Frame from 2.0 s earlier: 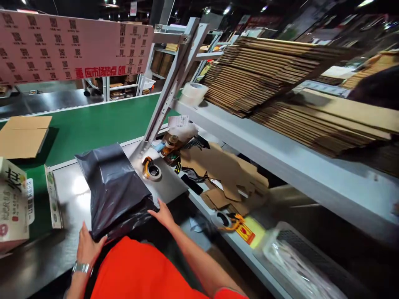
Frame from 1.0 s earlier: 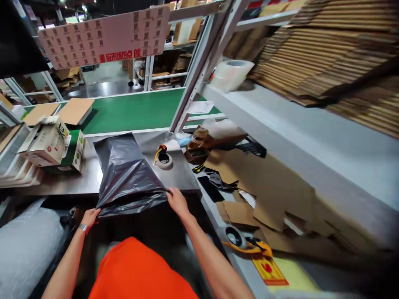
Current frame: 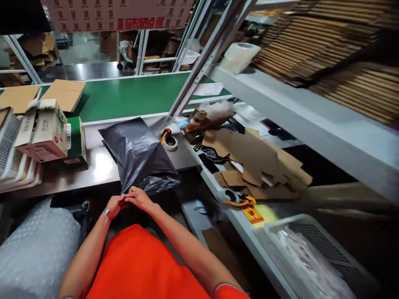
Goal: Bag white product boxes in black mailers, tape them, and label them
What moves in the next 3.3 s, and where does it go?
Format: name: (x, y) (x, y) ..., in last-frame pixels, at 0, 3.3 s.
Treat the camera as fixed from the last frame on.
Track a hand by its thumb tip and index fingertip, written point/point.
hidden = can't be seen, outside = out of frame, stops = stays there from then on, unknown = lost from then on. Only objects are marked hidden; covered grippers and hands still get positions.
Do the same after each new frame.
left hand: (127, 193)/(126, 198) (147, 165)/(152, 157)

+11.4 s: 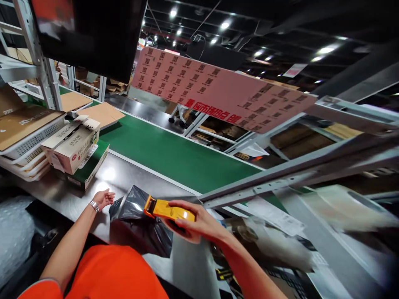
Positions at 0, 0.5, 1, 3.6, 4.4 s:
black plastic mailer bag: (138, 218) (146, 217) (152, 217) (158, 223) (149, 228)
orange tape dispenser with tape roll: (175, 218) (178, 222) (181, 225) (153, 277) (103, 277)
right hand: (173, 219)/(166, 205) (181, 230)/(172, 213) (188, 234)/(177, 218) (167, 277)/(158, 267) (100, 273)/(104, 260)

